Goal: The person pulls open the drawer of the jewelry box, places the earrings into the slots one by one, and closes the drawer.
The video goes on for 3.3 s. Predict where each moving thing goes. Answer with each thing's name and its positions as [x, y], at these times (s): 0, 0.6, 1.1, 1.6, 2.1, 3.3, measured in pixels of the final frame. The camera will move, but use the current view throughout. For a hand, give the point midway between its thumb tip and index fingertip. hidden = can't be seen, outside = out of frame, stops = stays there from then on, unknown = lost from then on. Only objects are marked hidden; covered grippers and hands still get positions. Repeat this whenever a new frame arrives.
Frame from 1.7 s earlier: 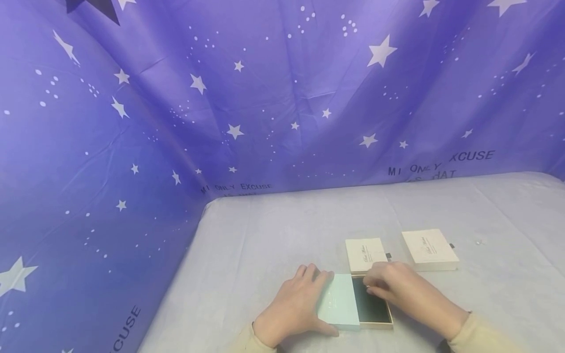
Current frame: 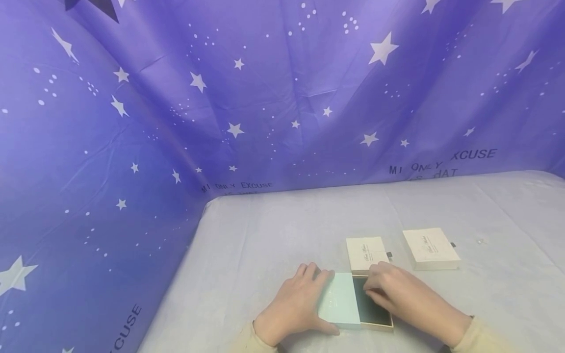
right hand: [374, 299] [375, 300] [375, 299] [377, 295] [379, 293] [420, 257]

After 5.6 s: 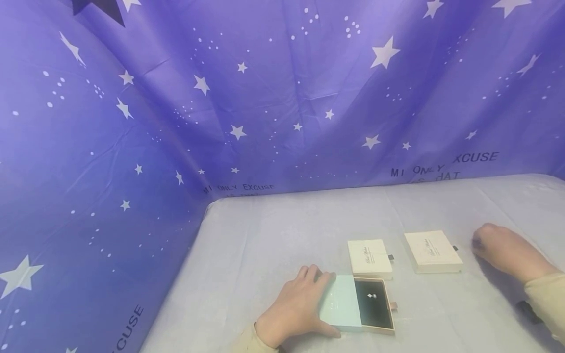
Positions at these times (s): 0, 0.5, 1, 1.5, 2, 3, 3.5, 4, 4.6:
small white earring: hidden hidden hidden [467, 238] [447, 241] [408, 264] [390, 277] [376, 292] hidden

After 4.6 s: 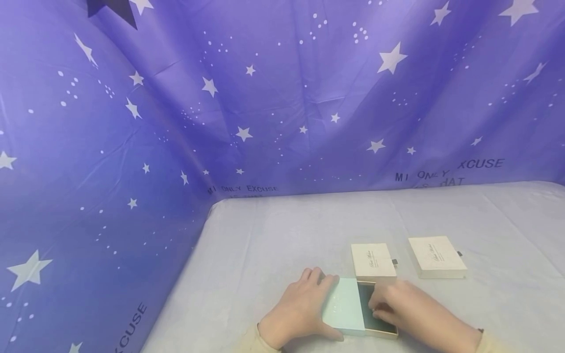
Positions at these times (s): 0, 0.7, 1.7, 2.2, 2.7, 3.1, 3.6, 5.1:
right hand: [381, 320] [383, 326] [382, 321] [380, 320] [389, 303] [406, 300] [405, 310] [369, 308]

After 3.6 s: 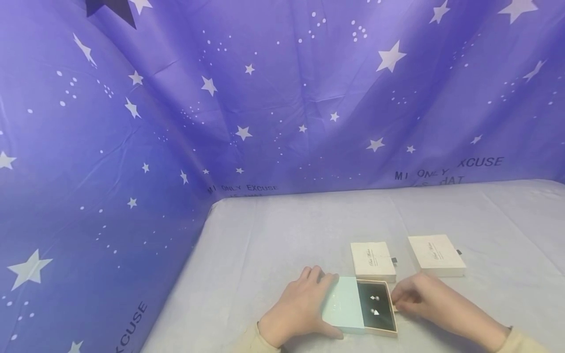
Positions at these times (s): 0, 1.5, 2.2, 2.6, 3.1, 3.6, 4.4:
mint green jewelry box with drawer: [345, 304] [344, 303] [343, 303] [343, 303] [340, 303] [320, 276] hidden
left hand: [348, 308] [348, 308] [349, 307] [349, 306] [346, 306] [327, 279] unknown
right hand: [404, 309] [368, 306] [361, 301] [360, 304] [356, 305] [338, 279] unknown

